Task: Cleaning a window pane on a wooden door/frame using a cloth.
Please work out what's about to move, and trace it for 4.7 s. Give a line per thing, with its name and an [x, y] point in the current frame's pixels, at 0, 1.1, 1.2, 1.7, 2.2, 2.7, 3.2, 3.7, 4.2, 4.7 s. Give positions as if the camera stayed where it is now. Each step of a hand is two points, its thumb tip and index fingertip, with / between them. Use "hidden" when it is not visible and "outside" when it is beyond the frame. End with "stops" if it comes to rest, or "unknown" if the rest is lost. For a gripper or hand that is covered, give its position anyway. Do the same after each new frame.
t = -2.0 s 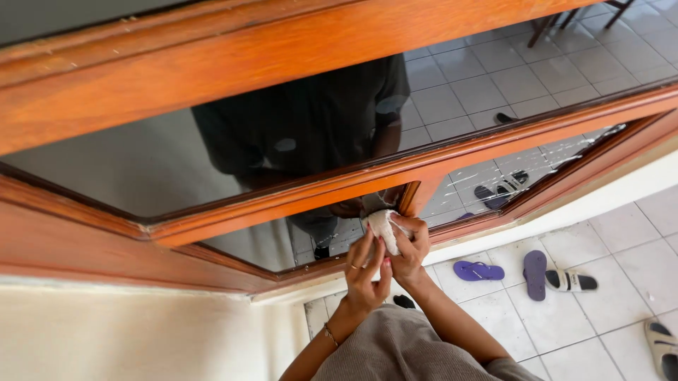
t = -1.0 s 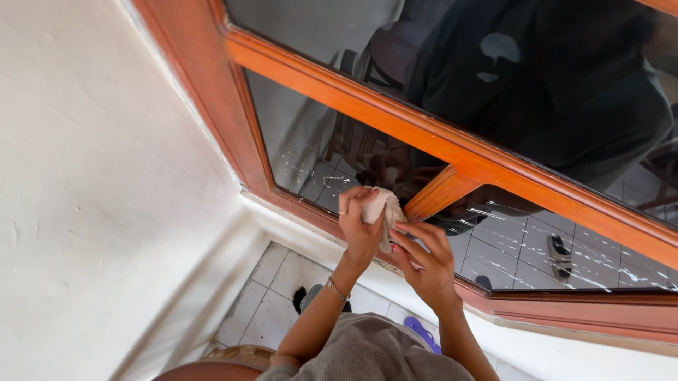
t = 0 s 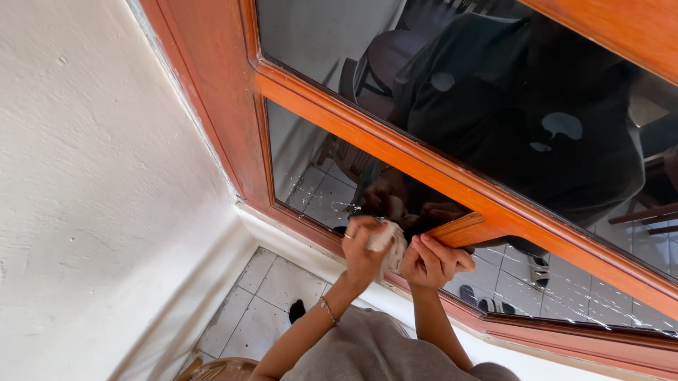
white cleaning cloth: [389, 242] [377, 244] [361, 240] [376, 249] [347, 254] [342, 259] [315, 245] [319, 233] [312, 227] [321, 242]
left hand: [395, 237]/[381, 228] [387, 239]/[371, 232] [361, 223]/[347, 217] [379, 244]/[365, 234] [364, 255]/[347, 254] [358, 266]/[351, 264] [334, 255]/[329, 248] [335, 247]/[332, 238] [326, 237]/[323, 232] [329, 250]/[326, 239]
right hand: [417, 235]/[413, 239] [407, 254]/[407, 255] [407, 257]/[406, 257] [397, 277]/[395, 281] [381, 297]/[379, 301] [382, 298]/[379, 300] [381, 293]/[378, 294] [385, 282]/[383, 287] [384, 277]/[385, 276] [379, 279]/[381, 278]

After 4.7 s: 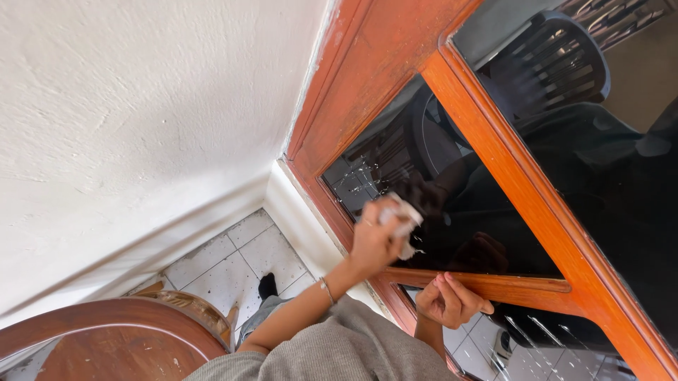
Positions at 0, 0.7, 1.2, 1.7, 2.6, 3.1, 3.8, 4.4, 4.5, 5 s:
white cleaning cloth: [402, 221] [378, 195] [381, 201] [384, 215] [416, 256] [421, 257] [398, 231] [403, 237] [409, 247] [401, 237]
left hand: [402, 232]/[410, 221] [383, 203]/[384, 190] [385, 206]/[385, 194] [383, 210]/[385, 198] [414, 265]/[420, 257] [418, 269]/[426, 262] [406, 242]/[410, 233] [408, 247]/[411, 239] [413, 260]/[417, 254] [403, 251]/[409, 244]

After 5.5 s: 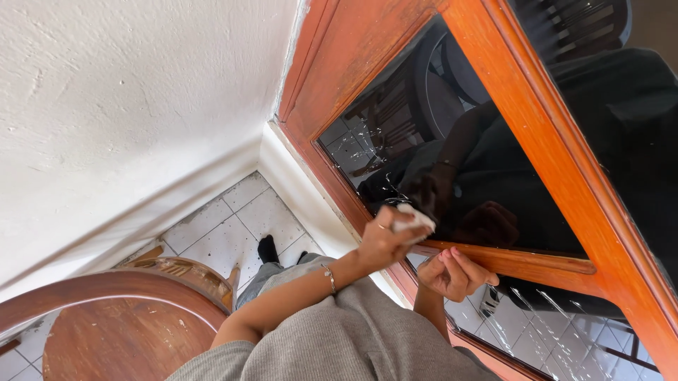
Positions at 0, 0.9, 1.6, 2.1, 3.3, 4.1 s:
right hand: [446, 255]/[445, 254] [446, 256]/[446, 255] [446, 255]/[446, 254] [445, 258]/[445, 256] [438, 286]/[434, 278] [432, 286]/[427, 280]

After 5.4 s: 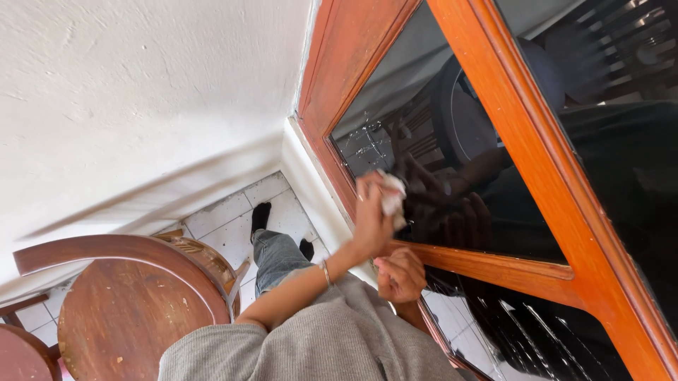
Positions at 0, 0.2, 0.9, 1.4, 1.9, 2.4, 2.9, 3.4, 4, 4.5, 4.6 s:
white cleaning cloth: [391, 198] [400, 213] [378, 173] [372, 155] [375, 139] [382, 127] [386, 126] [398, 108] [402, 103] [401, 90] [401, 76]
left hand: [390, 205]/[395, 191] [401, 217]/[405, 208] [377, 171]/[380, 156] [364, 155]/[371, 137] [373, 150]/[379, 131] [383, 144]/[388, 128] [377, 139]/[390, 124] [397, 121]/[404, 108] [399, 107]/[403, 95] [402, 93]/[402, 80] [403, 76]/[400, 61]
right hand: [383, 263]/[382, 257] [381, 263]/[380, 257] [382, 232]/[378, 225] [372, 205]/[368, 197] [365, 173]/[364, 162] [363, 147]/[367, 139] [377, 155]/[385, 140] [382, 149]/[407, 127] [383, 136]/[407, 118] [385, 124]/[407, 107] [385, 111]/[408, 96]

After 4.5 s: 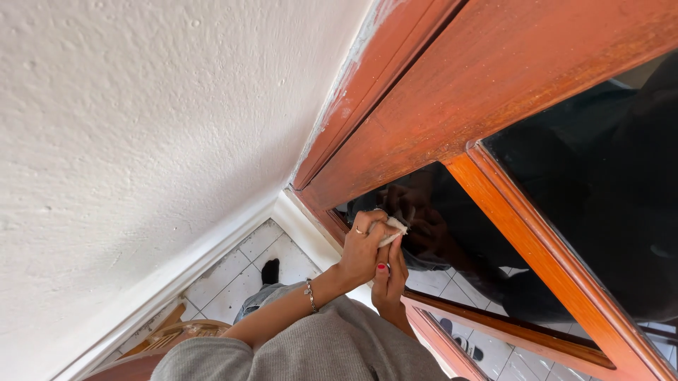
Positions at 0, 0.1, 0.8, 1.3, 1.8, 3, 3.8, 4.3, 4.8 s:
white cleaning cloth: [392, 230] [389, 220] [384, 199] [391, 198] [384, 195] [378, 206] [379, 213] [378, 209] [373, 200]
left hand: [395, 239]/[393, 231] [393, 229]/[389, 220] [389, 210]/[388, 201] [394, 210]/[395, 197] [387, 209]/[388, 196] [383, 215]/[374, 211] [381, 225]/[380, 215] [381, 218]/[379, 207] [376, 211]/[377, 201]
right hand: [384, 262]/[399, 234] [382, 253]/[397, 225] [377, 232]/[395, 205] [386, 228]/[404, 201] [376, 226]/[393, 200] [377, 232]/[388, 211] [368, 234]/[382, 216] [373, 229]/[385, 210] [370, 221]/[382, 201]

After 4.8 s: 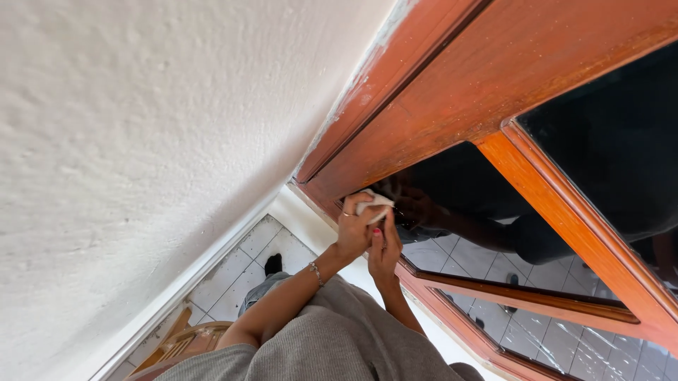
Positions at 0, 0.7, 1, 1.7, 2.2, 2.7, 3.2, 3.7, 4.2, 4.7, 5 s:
white cleaning cloth: [377, 205] [379, 216] [392, 218] [393, 220] [391, 214] [401, 223] [411, 235] [424, 246] [432, 261] [429, 263] [423, 263]
left hand: [381, 216]/[381, 207] [384, 226]/[386, 219] [397, 230]/[399, 223] [396, 233]/[400, 227] [393, 224]/[399, 218] [410, 234]/[414, 226] [420, 241]/[426, 238] [426, 252]/[435, 250] [429, 262]/[438, 261] [428, 264]/[437, 262] [417, 264]/[426, 260]
right hand: [377, 227]/[386, 206] [385, 238]/[390, 222] [387, 240]/[397, 220] [396, 240]/[404, 221] [394, 235]/[406, 217] [397, 246]/[414, 228] [409, 256]/[420, 235] [419, 268]/[431, 247] [433, 284]/[449, 265] [435, 284]/[450, 266] [432, 284]/[443, 265]

